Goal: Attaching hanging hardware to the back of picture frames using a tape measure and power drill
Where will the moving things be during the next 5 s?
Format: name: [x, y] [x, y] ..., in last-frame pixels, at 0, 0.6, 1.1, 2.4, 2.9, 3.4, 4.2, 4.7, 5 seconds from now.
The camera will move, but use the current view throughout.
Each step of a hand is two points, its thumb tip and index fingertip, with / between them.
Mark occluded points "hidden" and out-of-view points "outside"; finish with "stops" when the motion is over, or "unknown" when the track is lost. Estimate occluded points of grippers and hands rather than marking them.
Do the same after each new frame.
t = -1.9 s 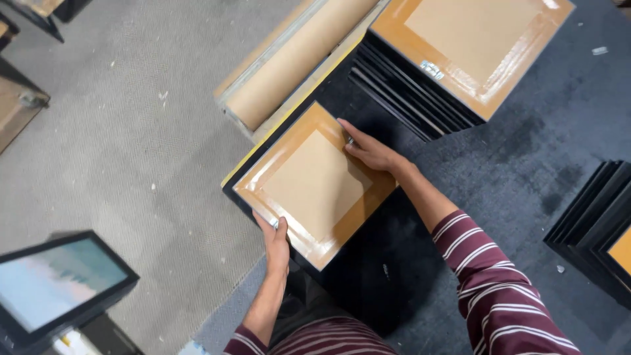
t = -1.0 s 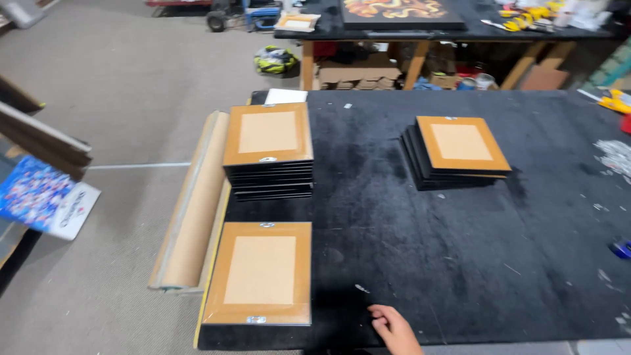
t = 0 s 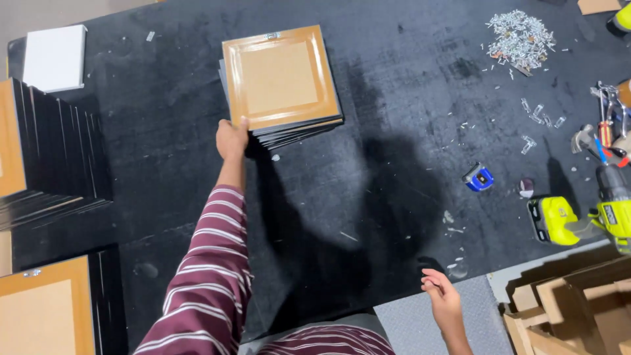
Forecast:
picture frame with brown paper backing: [280, 78] [283, 89] [348, 223] [394, 194] stops
blue tape measure: [479, 178] [479, 178] [479, 178] [402, 282] [356, 283] [354, 279] [355, 276] [357, 280] [363, 293]
left hand: [244, 118]/[233, 127] [234, 131]/[234, 132] [320, 284]/[317, 272] [427, 263]/[412, 263] [373, 274]/[374, 278] [367, 264]/[371, 275] [364, 264]/[371, 271] [368, 268]/[374, 271] [374, 282]/[380, 286]
right hand: [427, 281]/[423, 272] [425, 269]/[417, 261] [471, 256]/[469, 245] [411, 270]/[402, 269] [415, 249]/[413, 249] [418, 236]/[420, 234] [418, 236]/[417, 236] [420, 239]/[420, 239] [429, 255]/[428, 254]

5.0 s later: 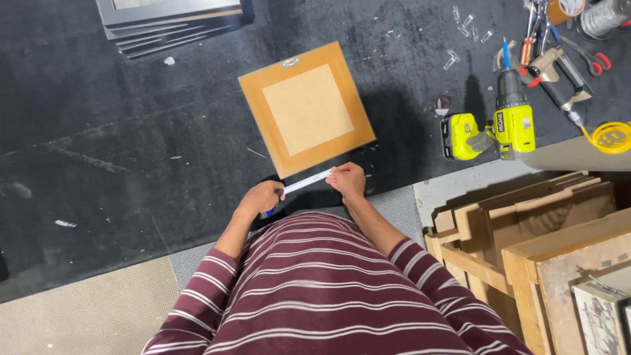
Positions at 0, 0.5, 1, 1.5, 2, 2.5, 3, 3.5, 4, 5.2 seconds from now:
blue tape measure: [267, 209] [313, 203] [364, 136] [409, 75] [395, 86] stops
small metal hanger plate: [456, 14] [456, 14] [456, 14] [456, 14] [456, 14] [455, 11] outside [342, 138] [324, 153] [325, 154]
left hand: [276, 197]/[283, 201] [329, 195]/[324, 207] [421, 136]/[408, 147] [417, 80]/[420, 73] [447, 70]/[447, 65] [425, 86]/[429, 74] [364, 93]/[364, 83] [354, 137]/[352, 124] [325, 156]/[321, 150] [323, 160]/[318, 154]
right hand: [333, 170]/[334, 169] [403, 189]/[401, 185] [456, 139]/[491, 135] [496, 111]/[490, 97] [467, 30]/[475, 16] [460, 18]/[471, 2] outside [354, 135]/[347, 130] [331, 150]/[329, 144] [331, 152]/[330, 145]

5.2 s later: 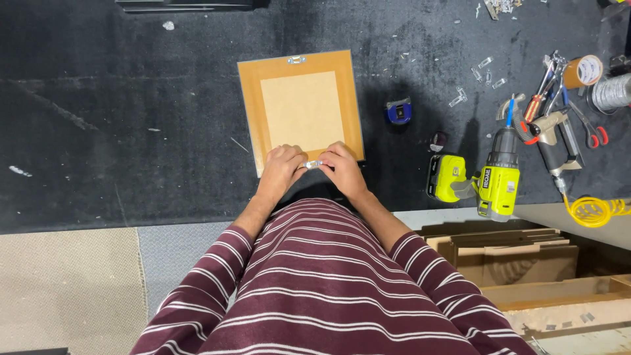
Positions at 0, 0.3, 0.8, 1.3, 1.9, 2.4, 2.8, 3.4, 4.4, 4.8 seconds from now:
green cordless drill with blue bit: [489, 181] [489, 181] [489, 181] [489, 181] [491, 182] [513, 190] [458, 218] [409, 229] [355, 180] [351, 177]
small silver screw: hidden hidden hidden hidden hidden [438, 98] [358, 149] [289, 184] hidden hidden
left hand: [308, 170]/[305, 164] [301, 156]/[305, 154] [357, 64]/[360, 64] [425, 67]/[432, 63] [431, 69]/[437, 68] [444, 104]/[440, 94] [361, 152]/[361, 141] [289, 187]/[300, 182] [308, 164]/[325, 161] [310, 167]/[325, 162]
right hand: [318, 165]/[318, 158] [337, 182]/[337, 166] [371, 240]/[381, 248] [514, 206]/[529, 189] [470, 182]/[470, 171] [474, 200]/[477, 188] [430, 232]/[436, 221] [388, 242]/[399, 238] [347, 197]/[360, 181] [344, 196]/[356, 176]

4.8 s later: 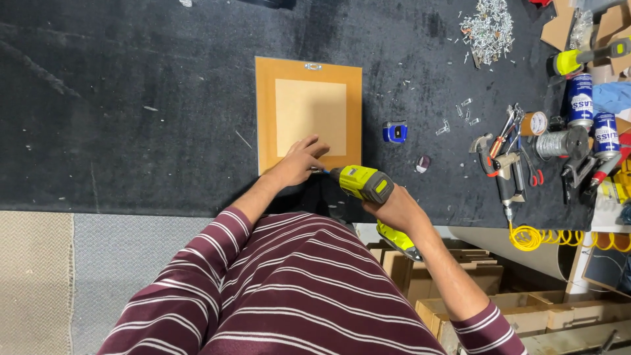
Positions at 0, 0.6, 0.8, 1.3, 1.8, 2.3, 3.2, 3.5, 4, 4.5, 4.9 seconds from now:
green cordless drill with blue bit: [368, 187] [361, 185] [360, 183] [359, 182] [359, 181] [357, 182] [361, 189] [368, 191] [449, 202] [440, 210] [440, 219]
left hand: [310, 172]/[325, 170] [316, 171]/[329, 155] [315, 171]/[327, 152] [315, 171]/[327, 151] [315, 170]/[328, 150] [316, 170]/[327, 150] [317, 173]/[327, 153] [318, 173]/[331, 154] [336, 147]/[342, 139] [404, 98]/[405, 94] [416, 90]/[423, 80]
right hand: [358, 205]/[366, 187] [348, 199]/[357, 187] [348, 199]/[358, 187] [348, 198]/[357, 188] [345, 196]/[356, 185] [346, 198]/[355, 188] [354, 204]/[365, 191] [365, 208]/[372, 195] [422, 211]/[422, 201] [432, 205]/[434, 202] [441, 199]/[442, 197]

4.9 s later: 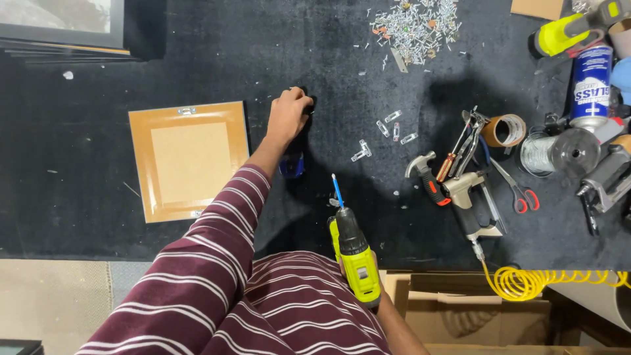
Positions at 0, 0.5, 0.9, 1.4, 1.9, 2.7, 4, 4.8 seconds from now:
green cordless drill with blue bit: [357, 264] [360, 263] [362, 251] [352, 256] [280, 273] [161, 272] [123, 253] [131, 248]
small silver screw: hidden hidden hidden [239, 196] [153, 216] hidden hidden hidden
left hand: [305, 118]/[309, 106] [317, 109]/[319, 108] [302, 161]/[304, 155] [234, 197]/[236, 190] [146, 215]/[152, 205] [154, 219]/[168, 214] [175, 216]/[194, 213] [176, 213]/[192, 213]
right hand: [372, 237]/[374, 234] [398, 257]/[401, 254] [387, 267]/[389, 264] [331, 270]/[334, 265] [259, 278]/[263, 274] [145, 283]/[160, 292] [101, 274]/[142, 255] [114, 270]/[147, 251]

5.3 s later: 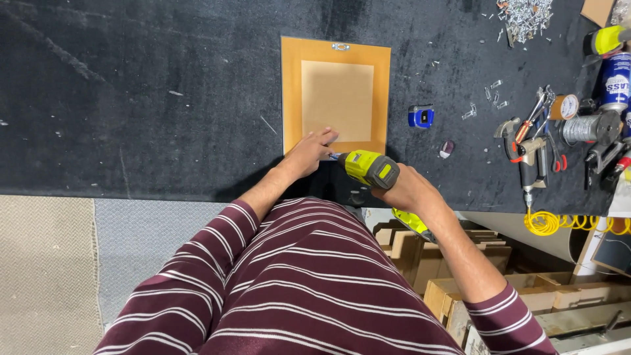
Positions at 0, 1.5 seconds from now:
green cordless drill with blue bit: [373, 172] [387, 177]
right hand: [365, 190]/[375, 178] [384, 197]/[392, 183]

